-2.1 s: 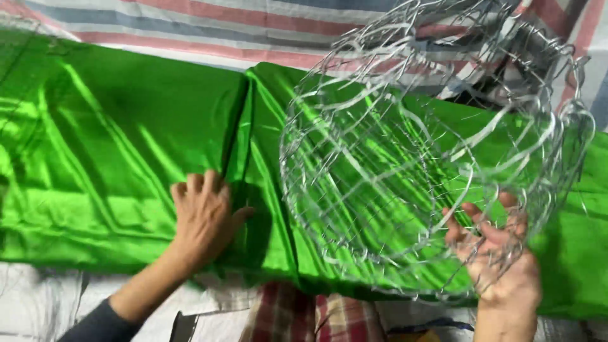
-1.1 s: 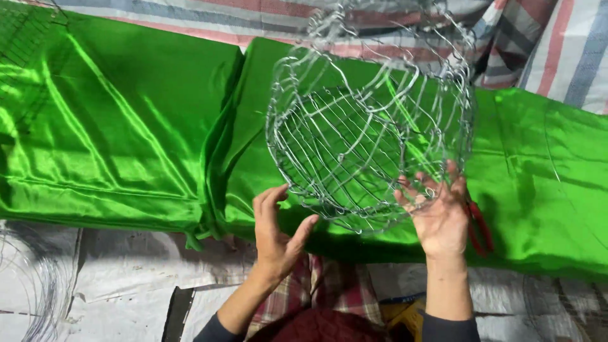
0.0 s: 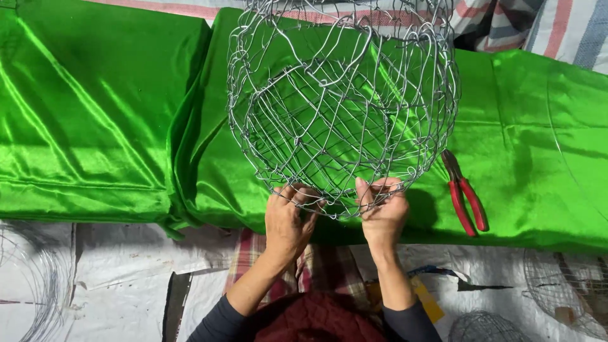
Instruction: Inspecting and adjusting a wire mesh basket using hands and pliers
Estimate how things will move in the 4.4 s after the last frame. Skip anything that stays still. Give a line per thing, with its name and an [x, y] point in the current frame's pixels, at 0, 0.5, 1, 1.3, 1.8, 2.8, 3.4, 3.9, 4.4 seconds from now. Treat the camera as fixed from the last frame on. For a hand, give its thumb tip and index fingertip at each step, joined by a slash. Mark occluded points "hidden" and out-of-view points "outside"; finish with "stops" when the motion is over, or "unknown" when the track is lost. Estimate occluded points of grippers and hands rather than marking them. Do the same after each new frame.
wire mesh basket: [342, 105] [341, 104] [342, 103] [342, 103] [344, 107] [343, 107] [322, 97] [297, 104] [308, 106]
left hand: [327, 202]/[317, 195] [323, 205]/[318, 197] [322, 203]/[319, 196] [322, 202]/[320, 196] [322, 200]/[320, 197] [323, 199]/[321, 198] [292, 186]/[289, 182] [248, 204]/[234, 188] [314, 232]/[297, 202]
right hand: [356, 181]/[370, 185] [362, 176]/[375, 178] [365, 173]/[377, 181] [367, 175]/[378, 181] [368, 173]/[394, 176] [375, 174]/[382, 173] [360, 198]/[375, 170] [338, 232]/[339, 214] [395, 195]/[396, 184]

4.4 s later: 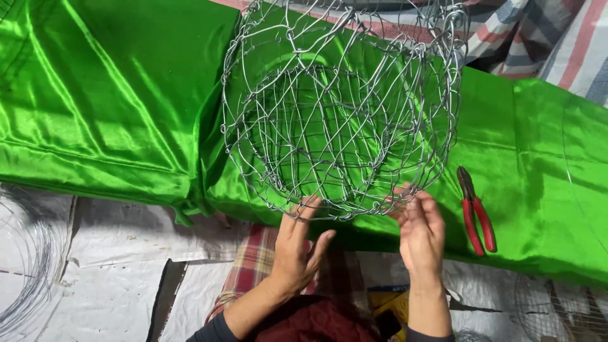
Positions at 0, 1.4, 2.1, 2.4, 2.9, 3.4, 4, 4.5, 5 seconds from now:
wire mesh basket: [344, 106] [360, 79] [350, 93] [350, 96] [349, 88] [398, 76] [397, 82] [379, 91] [369, 93]
green satin cloth: [295, 125] [295, 125] [295, 125] [298, 123] [296, 125] [297, 128] [305, 140] [293, 127] [295, 128]
left hand: [331, 231]/[319, 200] [327, 202]/[305, 195] [249, 176]/[239, 149] [223, 117]/[224, 100] [215, 101]/[217, 91] [203, 71]/[205, 57] [245, 25]/[243, 18] [236, 108]/[231, 81] [275, 212]/[270, 197]
right hand: [411, 203]/[413, 193] [355, 194]/[352, 188] [374, 236]/[375, 217] [430, 87]/[466, 25] outside/[467, 51] outside/[568, 37] [539, 18]/[530, 75] [461, 9]/[475, 65] [462, 196]/[465, 195]

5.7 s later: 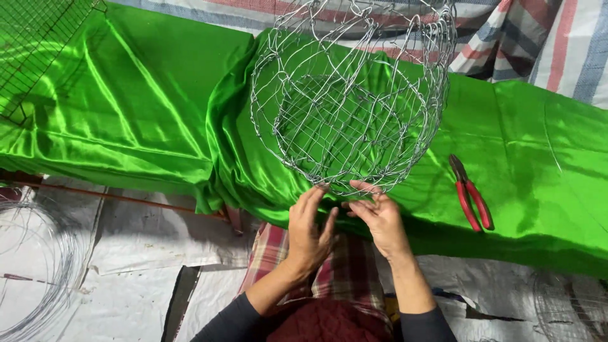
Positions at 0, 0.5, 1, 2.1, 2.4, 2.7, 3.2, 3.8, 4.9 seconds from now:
wire mesh basket: [351, 95] [357, 99] [354, 104] [361, 100] [362, 94] [365, 91] [367, 99] [362, 88] [360, 95]
left hand: [336, 207]/[326, 189] [339, 203]/[335, 194] [309, 196]/[303, 177] [291, 167]/[265, 147] [258, 123]/[249, 111] [256, 120]/[261, 111] [239, 70]/[269, 75] [246, 68]/[274, 87] [254, 67]/[267, 86]
right hand: [350, 204]/[356, 184] [352, 203]/[355, 190] [403, 202]/[406, 183] [426, 192]/[426, 176] [419, 184]/[412, 170] [414, 183]/[413, 168] [489, 115]/[507, 86] [327, 81]/[350, 11] [332, 91]/[351, 16]

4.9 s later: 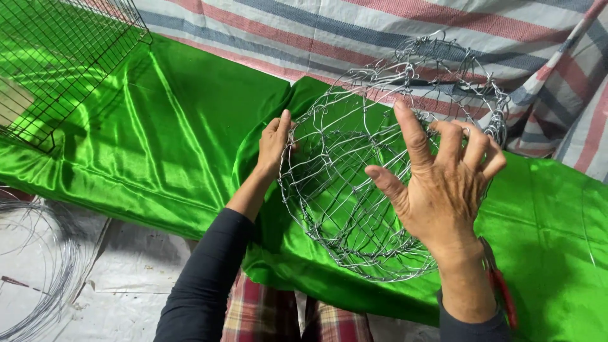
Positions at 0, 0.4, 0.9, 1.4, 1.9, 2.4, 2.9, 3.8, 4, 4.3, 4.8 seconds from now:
left hand: [283, 110]/[293, 129] [290, 102]/[308, 130] [313, 100]/[323, 133] [311, 94]/[324, 124] [257, 127]/[280, 131] [271, 157]/[279, 147] [274, 172]/[280, 164] [269, 180]/[283, 168] [271, 180]/[284, 168] stops
right hand: [368, 175]/[397, 100] [367, 171]/[396, 98] [372, 168]/[402, 100] [372, 167]/[402, 99] [500, 221]/[547, 156] [485, 203]/[457, 187] [494, 194]/[461, 181] [475, 157]/[446, 156] [477, 156]/[449, 155] [482, 159]/[450, 154] [468, 160]/[430, 155]

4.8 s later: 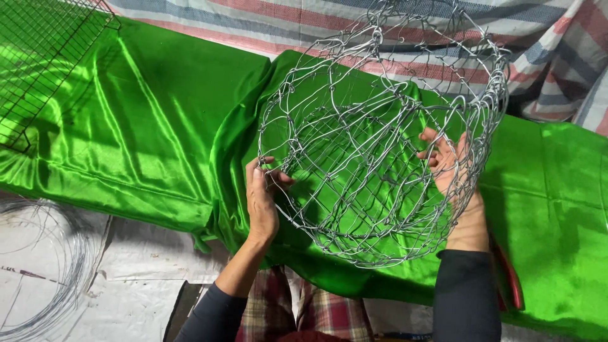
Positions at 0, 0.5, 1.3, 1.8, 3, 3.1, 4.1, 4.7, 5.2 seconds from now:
wire mesh basket: [382, 135] [376, 136] [368, 127] [375, 141] [374, 136] [374, 136] [373, 143] [377, 141] [392, 136]
left hand: [253, 170]/[269, 158] [249, 171]/[258, 156] [247, 139]/[269, 133] [302, 237]/[285, 211] [318, 241]/[308, 233] [319, 238]/[309, 233] [328, 248]/[308, 227] [333, 251]/[313, 231] [302, 224]/[296, 204]
right hand: [468, 133]/[428, 131] [466, 151]/[439, 143] [455, 211]/[456, 184] [374, 269]/[395, 250] [340, 246]/[338, 257] [340, 246]/[338, 261] [362, 249]/[373, 238] [359, 250]/[365, 250] [364, 251]/[369, 249]

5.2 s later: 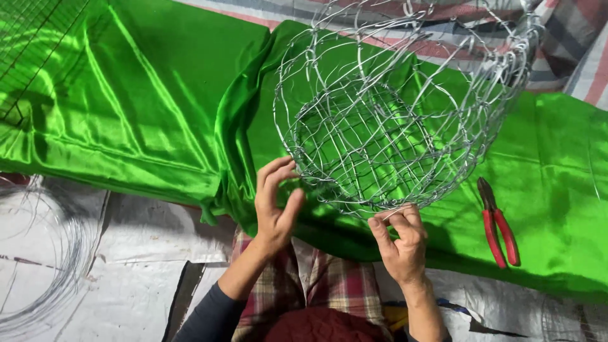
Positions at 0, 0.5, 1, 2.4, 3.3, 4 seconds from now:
wire mesh basket: [397, 105] [390, 102] [397, 94] [371, 113] [377, 96] [379, 104]
left hand: [311, 195]/[304, 175] [310, 177]/[306, 181] [297, 174]/[294, 168] [352, 238]/[343, 208] [273, 155]/[257, 130] [248, 45]/[274, 51]
right hand: [371, 221]/[375, 219] [370, 220]/[378, 221] [377, 219]/[379, 217] [407, 216]/[411, 209] [511, 150]/[488, 134] [506, 193]/[487, 155]

